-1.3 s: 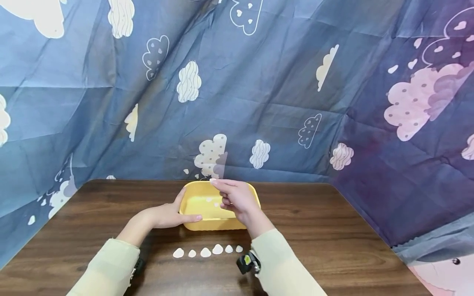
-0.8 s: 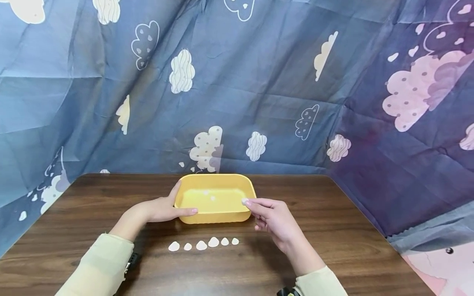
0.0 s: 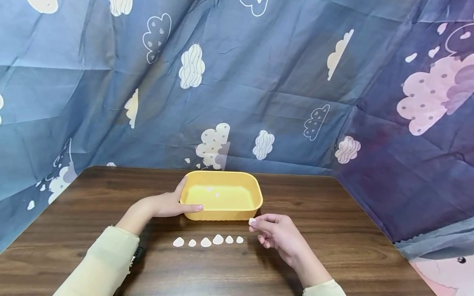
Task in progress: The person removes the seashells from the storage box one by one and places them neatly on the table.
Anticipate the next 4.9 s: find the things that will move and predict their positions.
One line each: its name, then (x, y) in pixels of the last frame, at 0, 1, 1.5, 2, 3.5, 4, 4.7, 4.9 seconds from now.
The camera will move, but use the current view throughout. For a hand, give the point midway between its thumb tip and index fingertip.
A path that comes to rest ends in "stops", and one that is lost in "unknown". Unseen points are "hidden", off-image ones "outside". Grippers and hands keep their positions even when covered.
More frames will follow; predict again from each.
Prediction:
small white seashell: (252, 221) (253, 236) (253, 238) (247, 232) (249, 240) stops
right hand: (257, 226) (261, 238) (261, 241) (262, 238) (259, 241) (258, 241) (255, 215) (248, 195)

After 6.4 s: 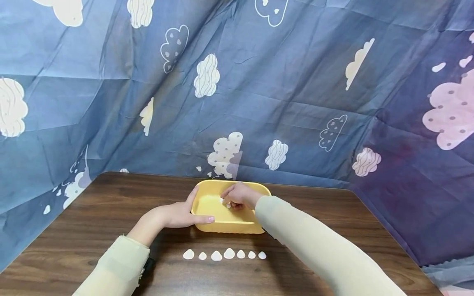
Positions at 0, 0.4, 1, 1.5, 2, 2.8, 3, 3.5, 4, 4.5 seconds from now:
small white seashell: (221, 200) (222, 201) (222, 200) (221, 201) (221, 202) (228, 201) (230, 201) (236, 201) (262, 214) (263, 237)
right hand: (228, 201) (229, 203) (228, 202) (228, 203) (228, 205) (232, 209) (231, 205) (245, 202) (268, 215) (272, 240)

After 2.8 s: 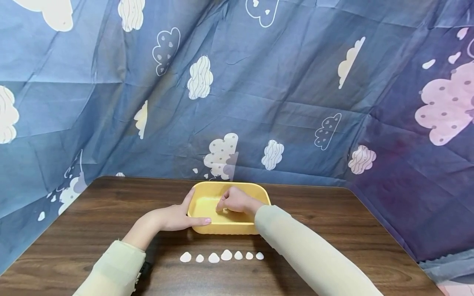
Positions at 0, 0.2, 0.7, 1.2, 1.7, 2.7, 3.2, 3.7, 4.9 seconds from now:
small white seashell: (224, 202) (226, 202) (232, 201) (257, 214) (258, 237) (274, 260) (273, 260) (270, 257) (269, 256)
right hand: (228, 210) (227, 206) (241, 202) (264, 215) (268, 240) (286, 262) (284, 260) (280, 259) (284, 247)

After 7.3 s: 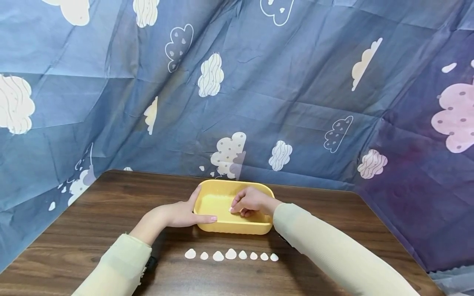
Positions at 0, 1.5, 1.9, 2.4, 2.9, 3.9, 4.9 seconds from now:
small white seashell: (232, 209) (268, 204) (283, 222) (291, 251) (285, 256) stops
right hand: (240, 210) (276, 204) (292, 222) (299, 249) (292, 257) (293, 259) (291, 260)

